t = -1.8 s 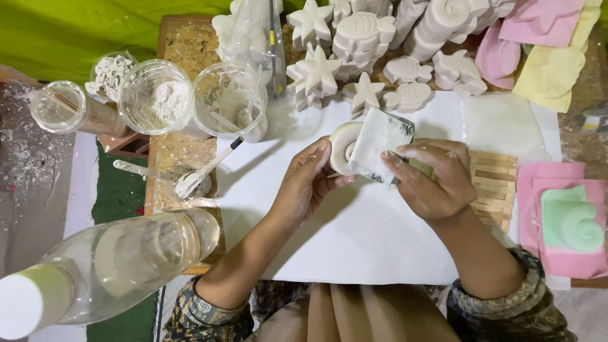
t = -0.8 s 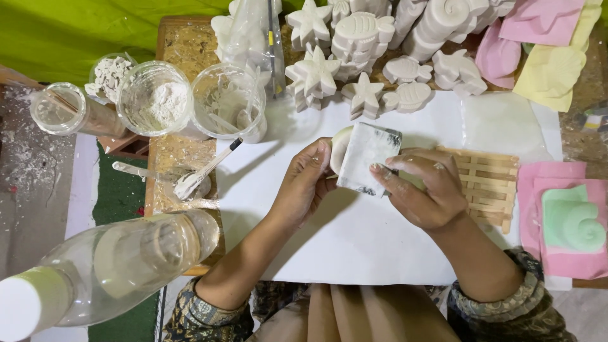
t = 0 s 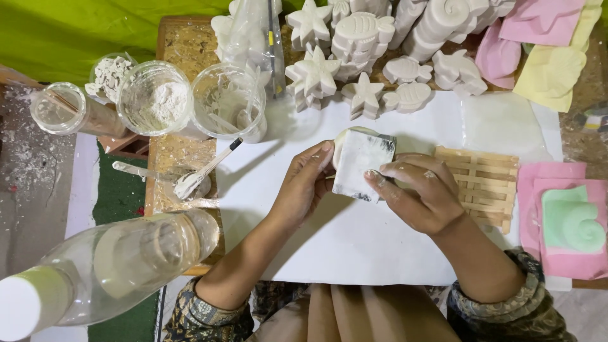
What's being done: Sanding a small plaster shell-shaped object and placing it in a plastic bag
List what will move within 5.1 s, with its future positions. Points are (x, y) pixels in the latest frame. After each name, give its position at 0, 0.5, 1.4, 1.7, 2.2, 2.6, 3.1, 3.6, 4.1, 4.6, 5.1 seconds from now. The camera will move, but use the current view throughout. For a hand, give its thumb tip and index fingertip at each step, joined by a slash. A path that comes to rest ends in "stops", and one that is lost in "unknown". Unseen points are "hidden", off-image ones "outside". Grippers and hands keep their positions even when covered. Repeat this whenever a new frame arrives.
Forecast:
folded dusty sandpaper: (364, 165) (370, 159) (366, 166) (367, 166) (372, 163) (369, 171) (370, 173) (365, 176) (362, 181) (376, 169) (373, 161)
left hand: (329, 149)/(351, 149) (330, 147)/(350, 157) (320, 145)/(341, 136) (318, 141)/(341, 133) (312, 140)/(336, 130) (311, 139)/(335, 129) (316, 143)/(339, 131) (317, 144)/(340, 132) (319, 143)/(343, 131) (319, 147)/(343, 136) (328, 153)/(350, 147)
right hand: (376, 167)/(372, 174) (382, 164)/(376, 167) (375, 168)/(374, 174) (380, 173)/(376, 175) (382, 167)/(380, 171) (381, 179)/(376, 179) (382, 179)/(375, 179) (378, 189)/(373, 184) (372, 190)/(370, 190) (381, 168)/(386, 174) (381, 164)/(380, 169)

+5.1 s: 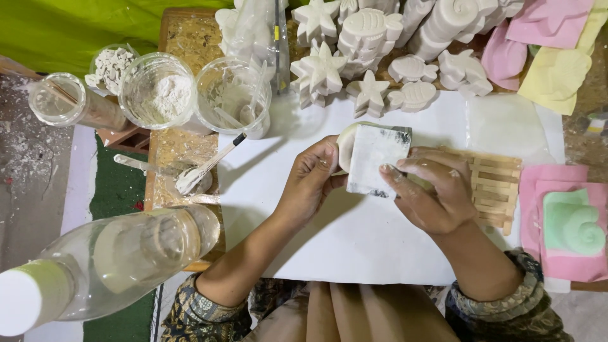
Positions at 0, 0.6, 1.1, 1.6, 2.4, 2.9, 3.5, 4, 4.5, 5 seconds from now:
white plaster spiral shell: (347, 145) (365, 137) (360, 138) (358, 142) (355, 151) (346, 137) (347, 125) (371, 138) stops
folded dusty sandpaper: (379, 161) (369, 174) (376, 174) (383, 175) (395, 155) (397, 155) (460, 128) (438, 127) (435, 126) (435, 134)
left hand: (333, 151)/(355, 145) (337, 148)/(362, 143) (332, 151)/(354, 146) (332, 151)/(353, 147) (332, 145)/(356, 140) (310, 139)/(337, 133) (317, 143)/(334, 118) (342, 152)/(360, 132) (344, 147)/(342, 118) (369, 166)/(356, 122)
right hand: (387, 163)/(386, 168) (377, 174)/(381, 183) (384, 173)/(390, 184) (391, 177)/(391, 187) (397, 156)/(400, 168) (405, 160)/(404, 169) (447, 141)/(460, 149) (423, 143)/(431, 133) (417, 136)/(428, 126) (425, 147)/(424, 125)

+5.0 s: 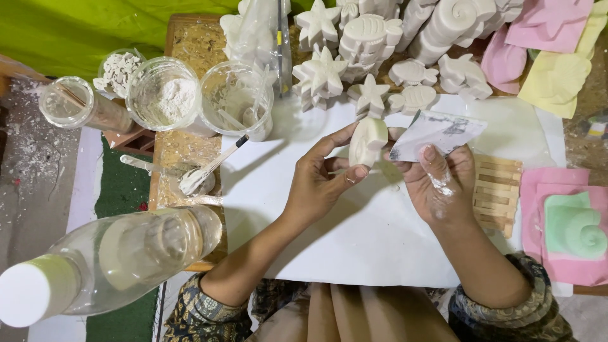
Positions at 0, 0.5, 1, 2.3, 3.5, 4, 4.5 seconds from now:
white plaster spiral shell: (368, 143) (365, 146) (367, 153) (367, 158) (361, 151) stops
folded dusty sandpaper: (435, 136) (447, 151) (391, 158) (396, 153) (384, 166) stops
left hand: (370, 167)/(357, 124) (341, 152)/(371, 145) (353, 161)/(374, 157) (353, 160)/(376, 160) (341, 159)/(362, 169) (341, 158)/(363, 171) (339, 150)/(364, 164)
right hand: (425, 149)/(424, 127) (448, 154)/(471, 157) (399, 159)/(399, 173) (399, 150)/(400, 164) (390, 170)/(388, 180) (389, 172)/(388, 178) (382, 167)/(381, 177)

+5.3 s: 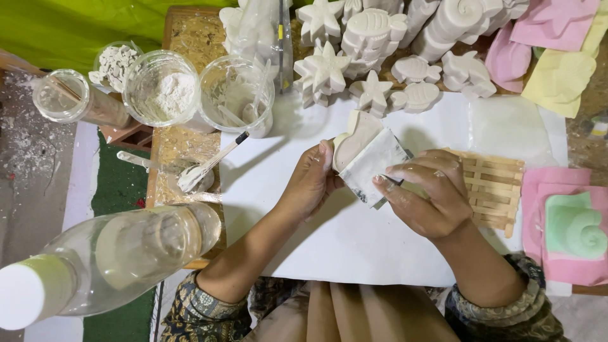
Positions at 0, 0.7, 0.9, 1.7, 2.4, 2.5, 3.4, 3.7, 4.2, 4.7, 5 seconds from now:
white plaster spiral shell: (355, 141) (351, 139) (350, 139) (345, 139) (344, 148) (343, 151) (344, 161) (346, 163) (346, 166) (346, 165) (352, 157)
folded dusty sandpaper: (375, 168) (384, 162) (371, 174) (371, 179) (378, 181) (380, 177) (376, 183) (382, 181) (383, 179) (379, 181) (370, 187)
left hand: (328, 143)/(356, 144) (321, 136)/(355, 139) (320, 133)/(354, 133) (313, 135)/(347, 133) (313, 137)/(348, 145) (314, 134)/(348, 145) (322, 141)/(347, 159) (325, 144)/(345, 161) (329, 147)/(345, 164) (331, 148)/(345, 164) (337, 150)/(352, 162)
right hand: (382, 171)/(378, 182) (391, 164)/(384, 176) (375, 178)/(372, 189) (379, 182)/(374, 192) (390, 187)/(377, 194) (394, 184)/(380, 192) (387, 191)/(376, 200) (392, 189)/(381, 195) (395, 187)/(382, 194) (393, 189)/(379, 196) (376, 194)/(373, 204)

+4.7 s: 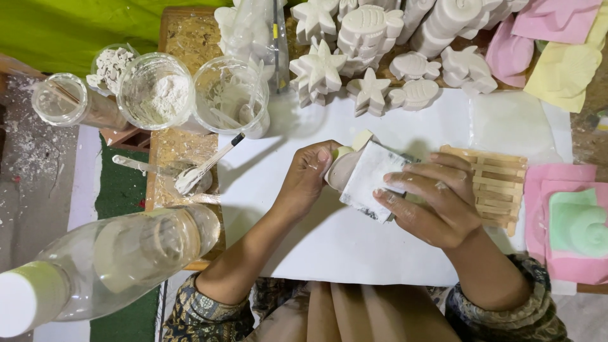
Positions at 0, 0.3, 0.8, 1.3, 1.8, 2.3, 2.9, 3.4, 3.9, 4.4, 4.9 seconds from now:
white plaster spiral shell: (345, 164) (351, 156) (359, 149) (367, 145) (360, 144) (356, 144) (347, 141) (348, 144) (352, 153) (349, 163) (347, 173)
folded dusty sandpaper: (376, 181) (368, 187) (368, 184) (361, 200) (368, 189) (366, 185) (367, 188) (371, 185) (363, 194) (392, 181) (398, 169)
left hand: (329, 147)/(344, 163) (334, 150)/(351, 161) (341, 156)/(359, 156) (343, 157)/(356, 149) (339, 153)/(357, 144) (331, 151)/(353, 147) (321, 139)/(346, 133) (336, 146)/(354, 140) (345, 150)/(366, 154) (342, 158)/(366, 161) (342, 169)/(365, 169)
right hand: (391, 189)/(377, 197) (374, 194)/(371, 205) (376, 191)/(370, 199) (365, 211)/(362, 215) (374, 200)/(368, 204) (374, 193)/(368, 202) (373, 194)/(369, 204) (374, 193)/(373, 198) (362, 203)/(365, 207) (393, 193)/(401, 193) (396, 174)/(403, 183)

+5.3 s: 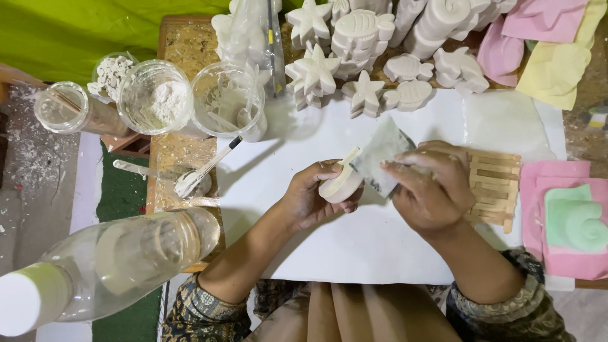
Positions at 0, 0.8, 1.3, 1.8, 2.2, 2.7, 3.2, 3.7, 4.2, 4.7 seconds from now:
white plaster spiral shell: (342, 180) (340, 172) (333, 187) (333, 197) (329, 202) (330, 204) (328, 204) (331, 203) stops
folded dusty sandpaper: (383, 157) (328, 239) (367, 172) (366, 175) (364, 190) (365, 186) (363, 185) (368, 178) (372, 167) (381, 155)
left hand: (339, 173)/(362, 172) (333, 168)/(348, 175) (329, 184)/(354, 173) (330, 192)/(354, 179) (326, 196)/(349, 179) (321, 200)/(345, 195) (320, 200)/(344, 194) (317, 199)/(341, 198) (318, 198)/(341, 199) (319, 197)/(342, 203)
right hand: (386, 160)/(389, 167) (333, 251)/(331, 252) (370, 179)/(374, 185) (367, 188)/(371, 188) (362, 206)/(368, 202) (367, 194)/(370, 198) (361, 194)/(364, 197) (370, 186)/(371, 186) (375, 171)/(374, 176) (381, 159)/(383, 162)

